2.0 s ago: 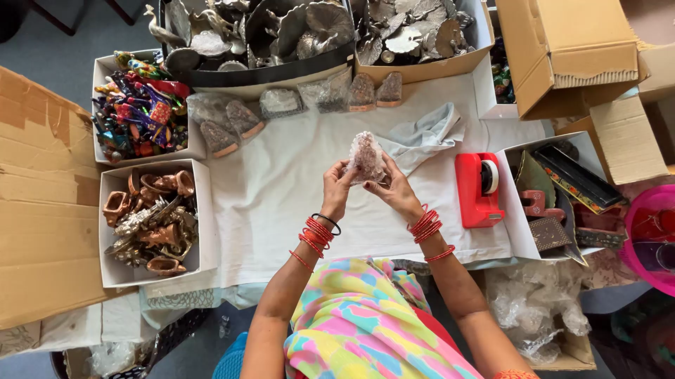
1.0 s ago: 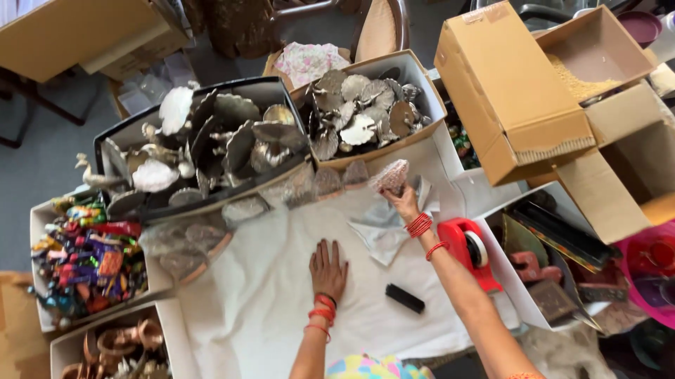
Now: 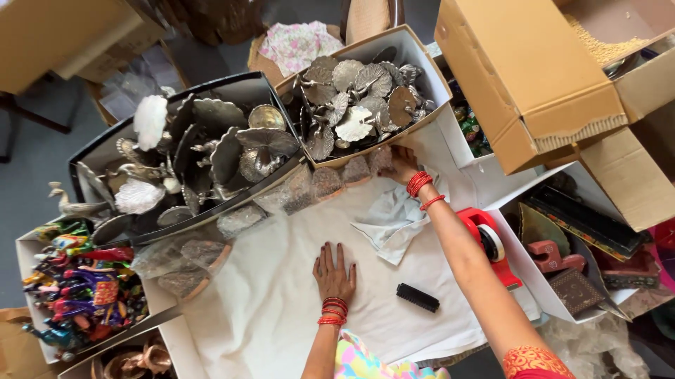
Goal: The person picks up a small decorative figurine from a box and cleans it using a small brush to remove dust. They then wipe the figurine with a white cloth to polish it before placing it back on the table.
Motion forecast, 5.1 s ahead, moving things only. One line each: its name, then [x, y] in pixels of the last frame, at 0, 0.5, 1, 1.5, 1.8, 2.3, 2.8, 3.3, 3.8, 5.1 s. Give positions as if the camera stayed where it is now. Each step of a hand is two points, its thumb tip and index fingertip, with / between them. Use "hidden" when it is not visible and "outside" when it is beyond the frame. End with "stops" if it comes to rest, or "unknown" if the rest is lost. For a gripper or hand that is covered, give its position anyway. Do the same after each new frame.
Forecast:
bubble-wrapped figurine: [381, 160] [374, 177] stops
copper figurine: [134, 362] [134, 362] [134, 362] [134, 362] [134, 362] [106, 373] [297, 330] [327, 301] [314, 346] [311, 341]
small black brush: [418, 297] [418, 297] [418, 297] [418, 297] [418, 297] [418, 297] [418, 297] [418, 297] [418, 297] outside
pale blue-white wiping cloth: [392, 222] [392, 222] [392, 222] [392, 222] [392, 222] [392, 222] [392, 222] [398, 217] [378, 258] outside
left hand: [353, 264]/[338, 243] [349, 269]/[335, 248] [334, 297]/[323, 276] [225, 365]/[218, 358] [116, 378]/[93, 376] outside/[92, 371] [274, 345]/[269, 334] [312, 310]/[308, 294] [279, 355]/[292, 338] [272, 345]/[300, 338]
right hand: [378, 175]/[389, 145] [377, 238]/[379, 212] [402, 319]/[415, 288] [415, 350]/[406, 325] [431, 338]/[438, 311] [444, 339]/[446, 320] [385, 317]/[381, 303] [396, 244]/[401, 228] [380, 268]/[410, 237] outside

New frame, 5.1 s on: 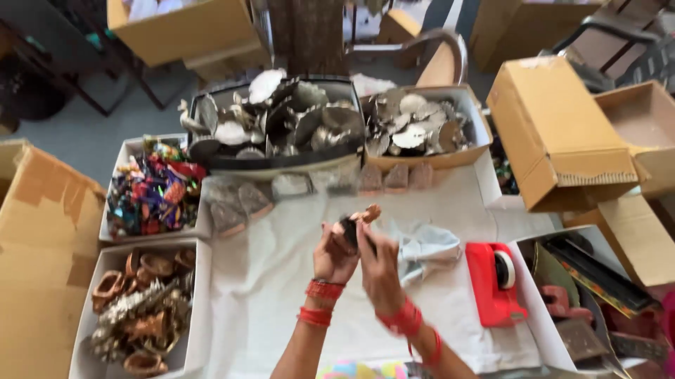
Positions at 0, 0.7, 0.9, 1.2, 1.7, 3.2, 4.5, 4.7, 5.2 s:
small black brush: [350, 231] [345, 206] [350, 190] [349, 204] [348, 212] [355, 211] [358, 199] [350, 238] [348, 244]
left hand: [323, 217]/[347, 215] [323, 207]/[348, 204] [327, 206]/[352, 200] [319, 207]/[341, 202] [316, 210]/[340, 201] [310, 221]/[334, 210] [318, 218]/[342, 210] [315, 216]/[338, 208] [325, 217]/[349, 212]
right hand: [364, 244]/[362, 222] [357, 224]/[357, 198] [362, 212]/[361, 186] [359, 224]/[360, 199] [360, 231]/[359, 205] [362, 232]/[367, 206] [365, 219]/[369, 195] [356, 257]/[356, 231] [360, 265]/[352, 244]

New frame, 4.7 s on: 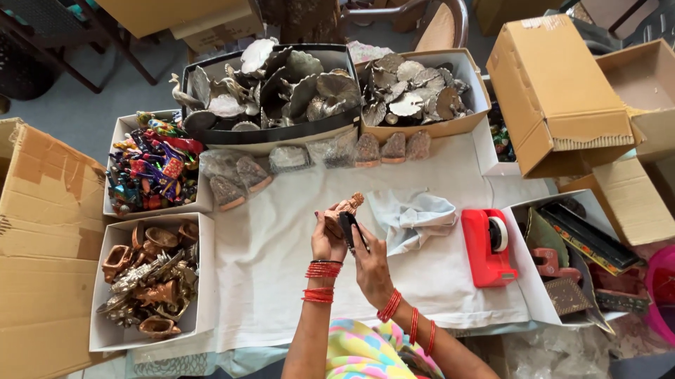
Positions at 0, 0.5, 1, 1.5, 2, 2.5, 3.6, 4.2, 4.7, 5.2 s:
copper figurine: [344, 212] [352, 217] [348, 225] [345, 225] [342, 232] [342, 235] [335, 242] [334, 236] stops
small black brush: [350, 230] [348, 236] [350, 230] [348, 228] [347, 222] [347, 230] [344, 247] [351, 246] [365, 242] [361, 244]
left hand: [316, 211]/[338, 203] [326, 212]/[348, 206] [325, 216]/[349, 213] [323, 216]/[342, 214] [323, 217]/[345, 217] [311, 219]/[341, 224] [313, 224]/[323, 230] [313, 221]/[323, 225] stops
right hand: [357, 249]/[356, 223] [361, 257]/[352, 235] [362, 254]/[356, 232] [361, 253]/[355, 231] [363, 243]/[355, 220] [364, 251]/[357, 228] [357, 267]/[352, 244] [358, 266]/[352, 247] [371, 261]/[369, 241] [367, 260]/[366, 240]

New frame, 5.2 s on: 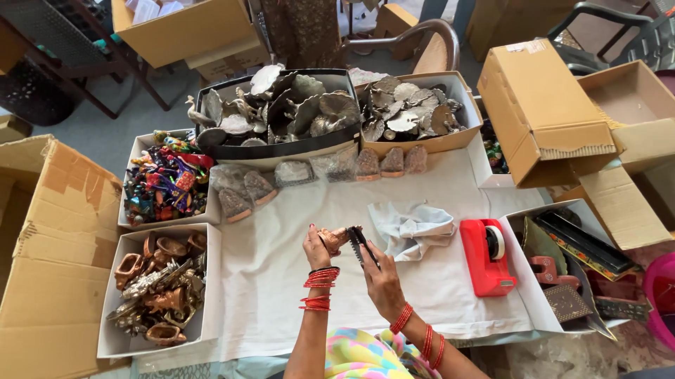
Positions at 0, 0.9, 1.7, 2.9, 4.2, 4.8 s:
small black brush: [359, 245] [357, 234] [356, 234] [355, 220] [353, 253] [354, 242]
left hand: [310, 225]/[326, 230] [335, 228]/[329, 231] [326, 232]/[335, 234] [333, 231]/[345, 233] [319, 235]/[331, 233] [317, 235]/[329, 233]
right hand: [364, 261]/[363, 241] [362, 253]/[362, 233] [356, 251]/[361, 234] [364, 238]/[364, 226] [356, 271]/[362, 259] [356, 263]/[362, 251]

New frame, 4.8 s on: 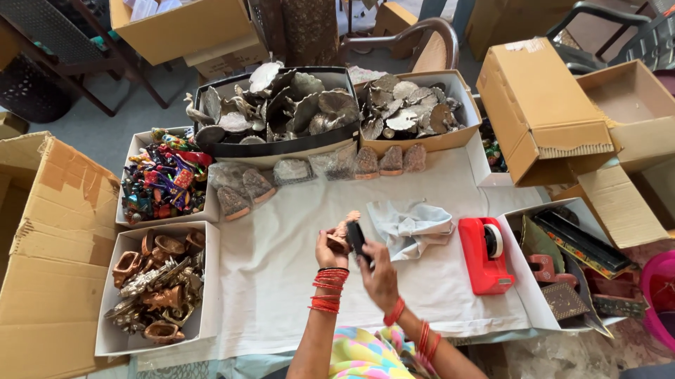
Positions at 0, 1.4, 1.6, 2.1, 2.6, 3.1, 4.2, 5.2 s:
small black brush: [356, 240] [363, 220] [351, 247] [359, 239] [354, 247] [358, 242] [350, 241] [344, 239]
left hand: [320, 234]/[331, 232] [334, 230]/[336, 232] [324, 228]/[326, 224] [328, 225]/[342, 227] [325, 229]/[340, 231] [332, 232]/[350, 227] [329, 226]/[348, 224] [330, 231]/[337, 229]
right hand: [359, 261]/[364, 249] [366, 239]/[373, 228] [355, 266]/[359, 255] [364, 260]/[368, 246] [361, 268]/[365, 256] [361, 263]/[366, 252] [356, 266]/[359, 240] [356, 262]/[354, 236]

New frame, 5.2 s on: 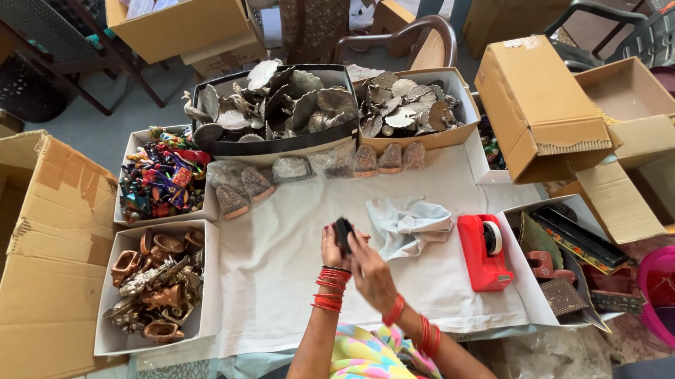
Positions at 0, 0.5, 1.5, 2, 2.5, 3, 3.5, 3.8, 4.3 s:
small black brush: [344, 235] [343, 226] [350, 208] [346, 216] [346, 214] [345, 223] [349, 223] [348, 231] [347, 228]
left hand: [329, 226]/[337, 223] [330, 226]/[338, 223] [339, 220]/[338, 219] [333, 219]/[342, 216] [330, 230]/[340, 239] [333, 220]/[339, 225] [330, 221]/[332, 225] stops
right hand: [356, 257]/[354, 232] [353, 247]/[351, 222] [358, 230]/[358, 205] [356, 237]/[354, 212] [357, 236]/[353, 211] [354, 244]/[351, 220] [356, 244]/[357, 221] [357, 252]/[354, 228] [357, 250]/[354, 228]

